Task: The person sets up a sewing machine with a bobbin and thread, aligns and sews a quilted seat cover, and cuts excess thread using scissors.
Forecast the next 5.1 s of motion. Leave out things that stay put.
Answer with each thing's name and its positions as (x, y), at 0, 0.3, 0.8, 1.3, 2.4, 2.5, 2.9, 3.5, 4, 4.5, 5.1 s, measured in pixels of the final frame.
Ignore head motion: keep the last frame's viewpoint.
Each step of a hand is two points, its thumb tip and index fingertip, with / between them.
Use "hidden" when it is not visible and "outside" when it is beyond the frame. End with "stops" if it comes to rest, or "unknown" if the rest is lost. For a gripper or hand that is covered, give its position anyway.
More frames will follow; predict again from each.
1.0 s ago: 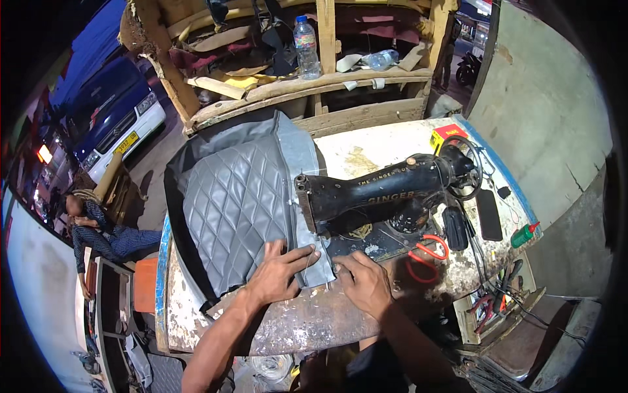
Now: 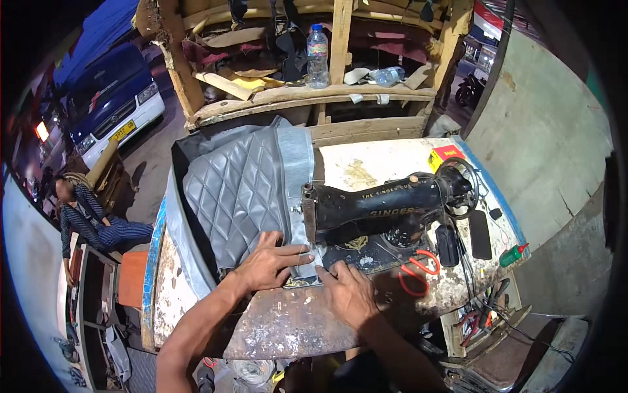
gray quilted seat cover: (243, 201) (246, 201) (246, 194) (235, 191) (200, 229) (199, 227) (197, 228) (188, 249) (210, 279) (214, 268) (209, 273)
orange-handled scissors: (409, 267) (409, 267) (409, 267) (409, 267) (392, 290) (363, 311) (275, 329) (354, 275) (354, 275) (354, 275) (367, 289)
left hand: (284, 268)/(310, 260) (284, 264)/(308, 255) (288, 251)/(307, 242) (283, 238)/(300, 227) (218, 323)/(223, 299) (219, 321)/(225, 298) (215, 321)/(224, 300) (187, 368)/(196, 330) (206, 384)/(220, 366) (274, 329)/(274, 324) (244, 326)/(248, 323)
right hand: (327, 288)/(320, 270) (327, 282)/(319, 265) (333, 280)/(326, 262) (343, 216)/(342, 213) (403, 294)/(411, 277) (366, 315)/(373, 303) (273, 342)/(277, 333) (273, 289)/(296, 254) (277, 335)/(290, 337) (312, 333)/(304, 312) (386, 300)/(389, 280)

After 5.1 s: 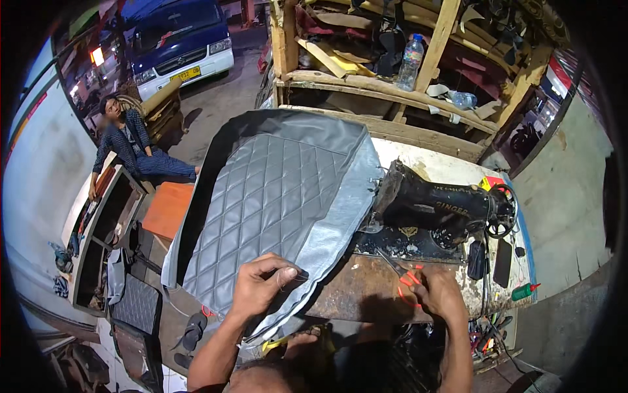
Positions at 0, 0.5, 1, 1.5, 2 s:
gray quilted seat cover: (273, 214) (274, 210) (265, 217) (267, 226) (266, 237)
orange-handled scissors: (402, 275) (357, 304) (330, 295) (421, 306) (423, 284)
left hand: (294, 271)/(296, 271) (303, 278)/(302, 273) (317, 315)/(317, 316) (215, 321)/(219, 320) (184, 340)/(195, 338)
right hand: (414, 290)/(422, 273) (359, 318)/(374, 296) (329, 311)/(351, 301) (416, 305)/(421, 305) (363, 283)/(357, 254)

